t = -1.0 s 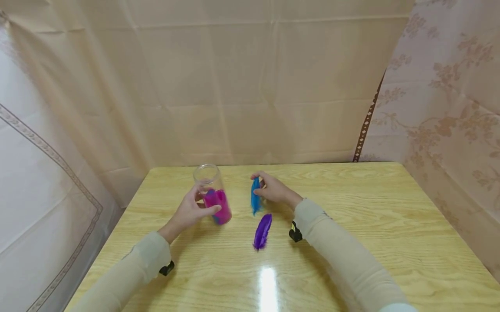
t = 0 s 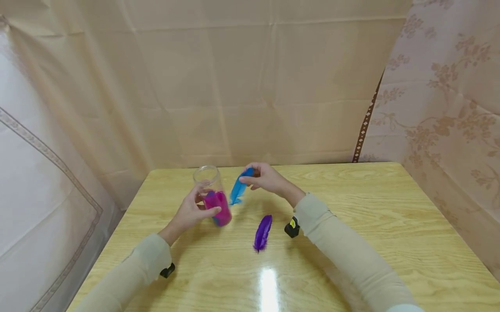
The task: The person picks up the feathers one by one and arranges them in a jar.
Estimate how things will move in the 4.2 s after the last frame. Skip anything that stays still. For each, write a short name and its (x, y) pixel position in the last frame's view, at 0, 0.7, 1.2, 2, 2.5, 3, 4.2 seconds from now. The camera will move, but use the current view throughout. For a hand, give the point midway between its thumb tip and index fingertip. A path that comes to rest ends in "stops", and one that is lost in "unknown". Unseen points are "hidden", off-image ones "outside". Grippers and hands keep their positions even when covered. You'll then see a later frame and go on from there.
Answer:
blue feather: (240, 186) (238, 184) (232, 182) (228, 179) (228, 178) (225, 171) (210, 151)
right hand: (242, 178) (239, 175) (237, 174) (234, 169) (234, 167) (231, 160) (215, 136)

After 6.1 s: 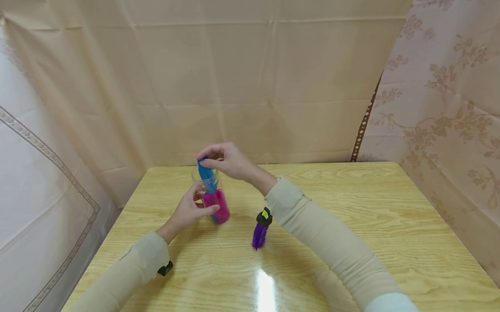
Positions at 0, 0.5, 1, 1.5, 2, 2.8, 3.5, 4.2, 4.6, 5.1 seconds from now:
blue feather: (206, 175) (215, 203) stops
purple feather: (260, 231) (260, 231) (260, 231) (260, 231) (260, 231) (260, 231) (269, 242) (270, 242) (261, 244) (248, 238)
right hand: (200, 162) (200, 165) (201, 165) (202, 164) (227, 184) (256, 241) (262, 245) (265, 248) (265, 251) (248, 249)

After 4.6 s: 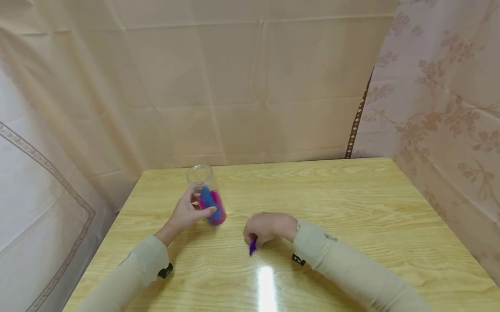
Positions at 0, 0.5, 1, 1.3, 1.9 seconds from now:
purple feather: (254, 242) (240, 236) (227, 220) (219, 206) (205, 184)
right hand: (258, 248) (241, 247) (222, 229) (213, 205) (202, 177)

